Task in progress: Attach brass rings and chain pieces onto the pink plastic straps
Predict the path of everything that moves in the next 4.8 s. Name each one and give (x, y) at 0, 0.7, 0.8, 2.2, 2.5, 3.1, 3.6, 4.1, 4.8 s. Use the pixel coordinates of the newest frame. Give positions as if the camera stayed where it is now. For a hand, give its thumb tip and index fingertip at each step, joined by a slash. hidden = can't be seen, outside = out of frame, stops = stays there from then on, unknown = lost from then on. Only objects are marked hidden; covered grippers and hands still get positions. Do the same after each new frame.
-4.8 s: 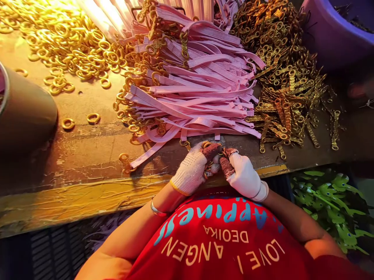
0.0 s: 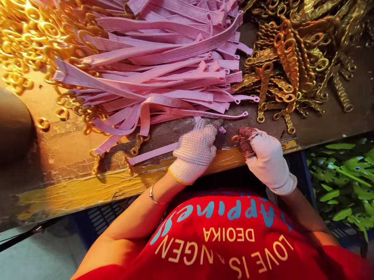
bunch of brass rings: hidden hidden hidden (199, 156) (197, 156) (194, 145) hidden hidden hidden
pink plastic strap: (172, 148) (169, 165) (170, 165) (166, 164) stops
brass chain piece: (238, 138) (228, 137) (229, 137) (253, 145) (253, 145) hidden hidden hidden hidden
brass chain piece: hidden hidden hidden (240, 63) (232, 88) (219, 127) (219, 131) (236, 148) (237, 138)
left hand: (216, 136)/(217, 129) (216, 146)/(212, 152) (215, 146)/(213, 153) (217, 138)/(219, 148) (208, 128)/(209, 155) (201, 123)/(212, 130) (208, 139)/(204, 150) (230, 150)/(227, 156) unknown
right hand: (246, 144)/(238, 132) (234, 141)/(230, 134) (231, 142)/(228, 131) (260, 72)/(254, 52) unknown

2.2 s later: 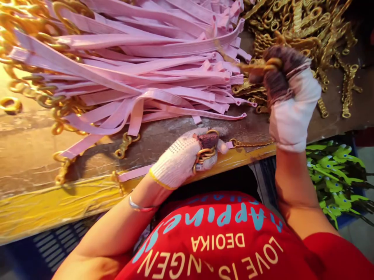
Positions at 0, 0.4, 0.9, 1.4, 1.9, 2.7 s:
bunch of brass rings: (203, 156) (201, 157) (197, 145) hidden hidden hidden
brass chain piece: (245, 67) (238, 89) (227, 126) (222, 131) (238, 148) (238, 138)
left hand: (222, 138)/(224, 148) (212, 127)/(214, 155) (206, 122)/(216, 129) (212, 138)/(208, 149) (235, 149)/(231, 155) unknown

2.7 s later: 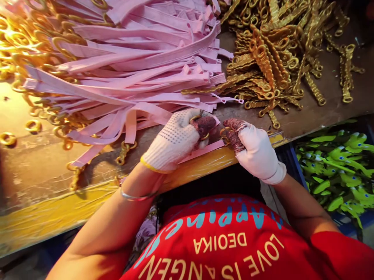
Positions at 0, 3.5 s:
brass chain piece: (226, 135) (204, 116)
right hand: (231, 136)/(222, 124) (178, 151)/(167, 131)

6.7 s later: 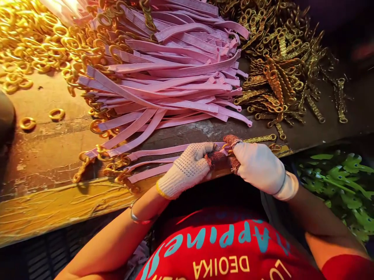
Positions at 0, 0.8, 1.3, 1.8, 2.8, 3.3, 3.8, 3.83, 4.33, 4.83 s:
bunch of brass rings: hidden hidden hidden (203, 155) (198, 163) hidden hidden hidden hidden hidden
pink plastic strap: (175, 149) (194, 146) (155, 159) stops
brass chain piece: hidden hidden hidden (284, 64) (226, 138) (227, 135) (221, 134) (220, 134) (213, 132) (215, 146)
left hand: (223, 157)/(223, 163) (169, 157)/(173, 157) unknown
right hand: (234, 156)/(228, 142) (238, 149)/(236, 139) (250, 111)/(248, 106) (280, 58)/(269, 51) (222, 145)/(215, 124) (218, 141)/(211, 130) unknown

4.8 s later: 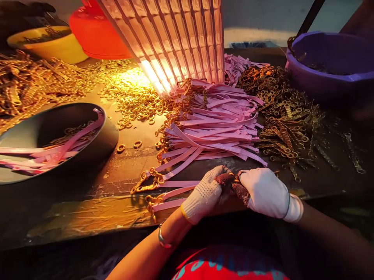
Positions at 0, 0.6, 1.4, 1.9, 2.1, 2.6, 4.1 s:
bunch of brass rings: hidden hidden (223, 205) hidden hidden hidden (228, 193)
pink plastic strap: hidden (202, 149) (198, 166) (202, 172) (201, 172) (201, 166) (201, 166)
brass chain piece: (237, 179) (238, 181) (239, 183) (248, 184) (247, 182) (271, 188) (271, 188)
left hand: (235, 176)/(230, 183) (229, 155)/(237, 146) (237, 177)/(233, 193) unknown
right hand: (237, 184)/(243, 186) (238, 186)/(236, 187) (249, 196)/(237, 180) (252, 190)/(251, 194) (249, 192)/(248, 191) (247, 198)/(246, 197) (249, 154)/(247, 151)

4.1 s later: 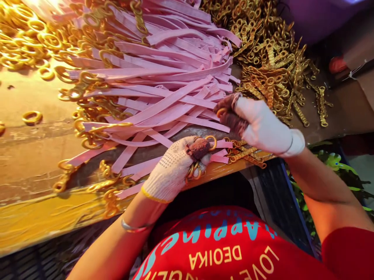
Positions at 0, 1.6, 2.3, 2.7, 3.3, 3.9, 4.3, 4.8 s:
bunch of brass rings: (195, 169) hidden hidden hidden (191, 147) (195, 157) (184, 168) (184, 184)
pink plastic strap: hidden hidden (173, 139) (176, 141) (171, 138) (165, 136) stops
right hand: (219, 115)/(216, 112) (248, 143)/(239, 132) (226, 150)/(223, 154) (221, 156)/(217, 153) (258, 87)/(253, 91) (240, 93)/(232, 83) (201, 135)/(200, 126) (211, 157)/(205, 146)

